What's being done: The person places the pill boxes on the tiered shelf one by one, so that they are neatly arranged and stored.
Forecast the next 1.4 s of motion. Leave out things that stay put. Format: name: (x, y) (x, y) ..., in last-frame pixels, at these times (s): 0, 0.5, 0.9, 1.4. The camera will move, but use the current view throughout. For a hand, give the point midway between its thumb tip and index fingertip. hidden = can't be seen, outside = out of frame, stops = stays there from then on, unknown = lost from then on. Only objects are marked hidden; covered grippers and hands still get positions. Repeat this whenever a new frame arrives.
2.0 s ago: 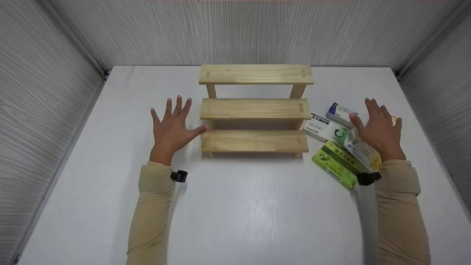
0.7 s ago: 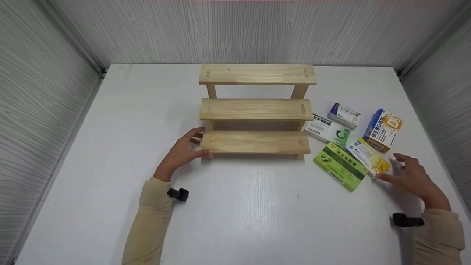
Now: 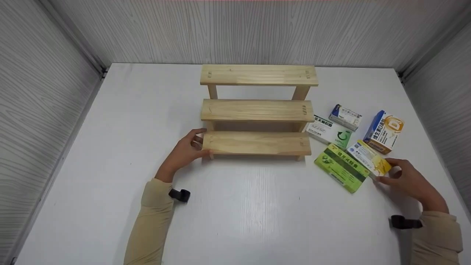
yellow and white pill box: (369, 158) (374, 148) (376, 122) (345, 97)
right hand: (376, 165) (387, 152) (387, 129) (361, 102)

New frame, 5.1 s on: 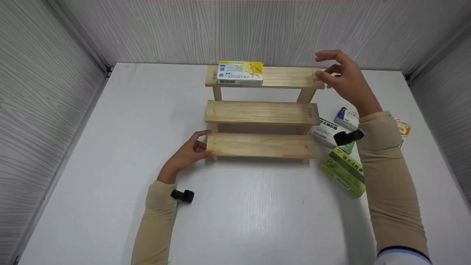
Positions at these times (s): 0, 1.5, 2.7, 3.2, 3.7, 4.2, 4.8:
white and green pill box: (331, 133) (331, 133) (334, 134) (335, 135) (349, 119) (356, 96) (329, 82)
right hand: (311, 61) (349, 128) (342, 136) (344, 137) (362, 124) (369, 103) (343, 86)

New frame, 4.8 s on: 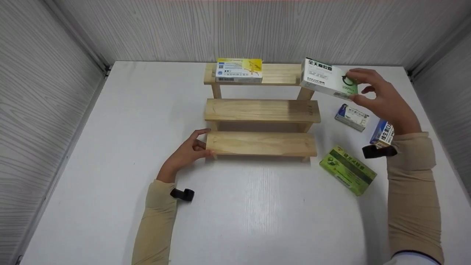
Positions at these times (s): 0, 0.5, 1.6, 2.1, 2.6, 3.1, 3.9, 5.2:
white and green pill box: (329, 79) (304, 76) (294, 72) stops
blue and orange vitamin D3 box: (383, 133) (383, 133) (383, 133) (383, 133) (383, 133) (383, 133) (390, 131) (395, 129)
right hand: (344, 83) (318, 75) (315, 68) (354, 73) (402, 93) (405, 120) (387, 127) (400, 130)

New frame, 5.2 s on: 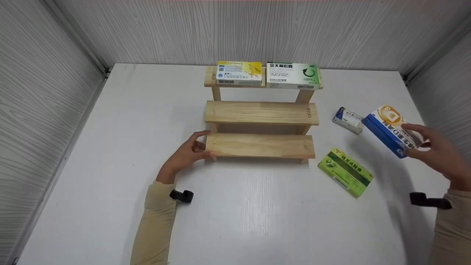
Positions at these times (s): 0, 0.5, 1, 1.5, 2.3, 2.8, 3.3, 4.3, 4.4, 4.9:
blue and orange vitamin D3 box: (392, 131) (348, 129) (313, 124) (272, 120) (236, 110) stops
right hand: (396, 132) (359, 132) (321, 127) (281, 121) (243, 111) (245, 110) (271, 115) (350, 149) (355, 155) (358, 174)

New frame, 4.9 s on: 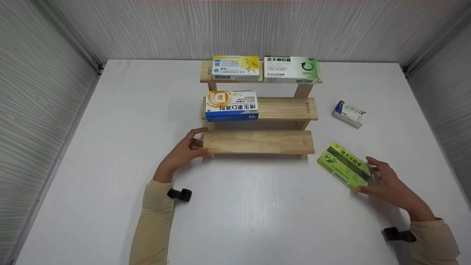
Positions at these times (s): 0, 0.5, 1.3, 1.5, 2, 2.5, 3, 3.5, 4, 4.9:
lime green pill box: (344, 166) (343, 166) (354, 151) (348, 143) (315, 124) (298, 112) (289, 107) stops
right hand: (358, 169) (352, 170) (368, 155) (364, 146) (330, 122) (311, 109) (301, 104) (298, 106) (312, 103) (355, 99)

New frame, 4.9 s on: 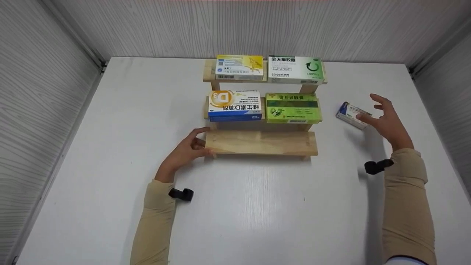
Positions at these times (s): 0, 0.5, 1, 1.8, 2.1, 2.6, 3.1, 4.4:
small white and blue pill box: (353, 116) (353, 116) (352, 115) (351, 129) (350, 145) (317, 158) (277, 153) (232, 142)
right hand: (360, 101) (358, 110) (356, 113) (362, 125) (359, 139) (323, 150) (281, 148) (238, 138)

